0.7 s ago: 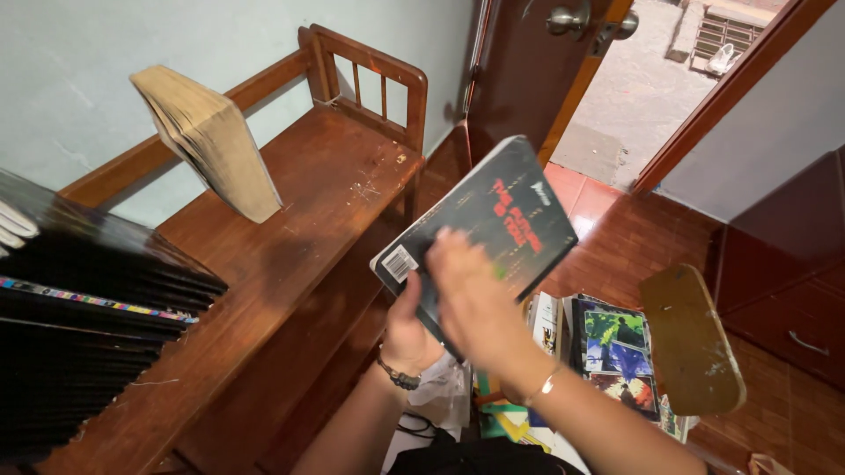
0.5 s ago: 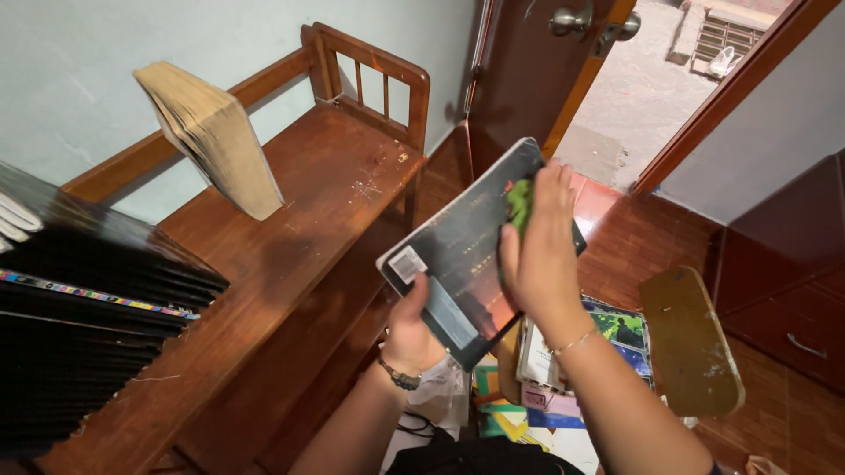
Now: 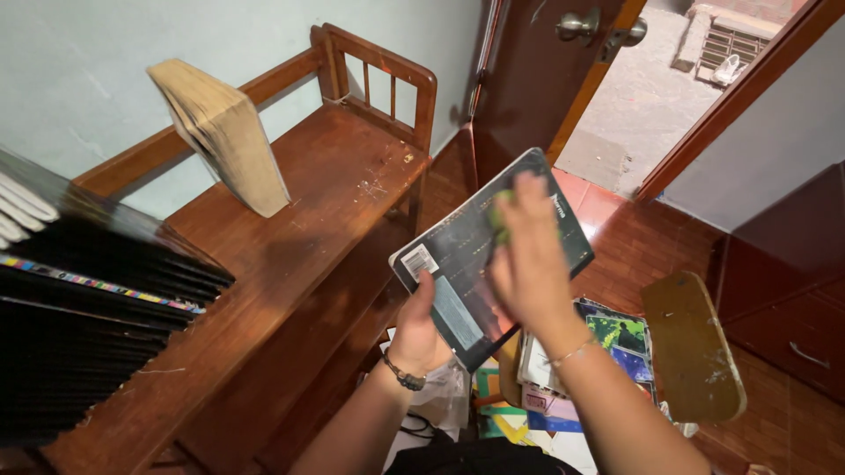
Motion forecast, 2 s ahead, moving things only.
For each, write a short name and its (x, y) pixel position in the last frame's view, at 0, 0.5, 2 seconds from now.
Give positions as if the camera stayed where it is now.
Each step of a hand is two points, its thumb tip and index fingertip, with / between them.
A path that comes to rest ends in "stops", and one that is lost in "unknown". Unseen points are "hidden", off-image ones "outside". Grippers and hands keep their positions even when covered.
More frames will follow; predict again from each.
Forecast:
black notebook with red lettering: (491, 259) (492, 247) (488, 234)
green cleaning cloth: (506, 218) (484, 263) (526, 248)
left hand: (419, 275)/(475, 272) (404, 269)/(462, 247) (400, 248)/(471, 241)
right hand: (499, 250)/(491, 201) (452, 300)/(436, 252) (503, 279)/(499, 226)

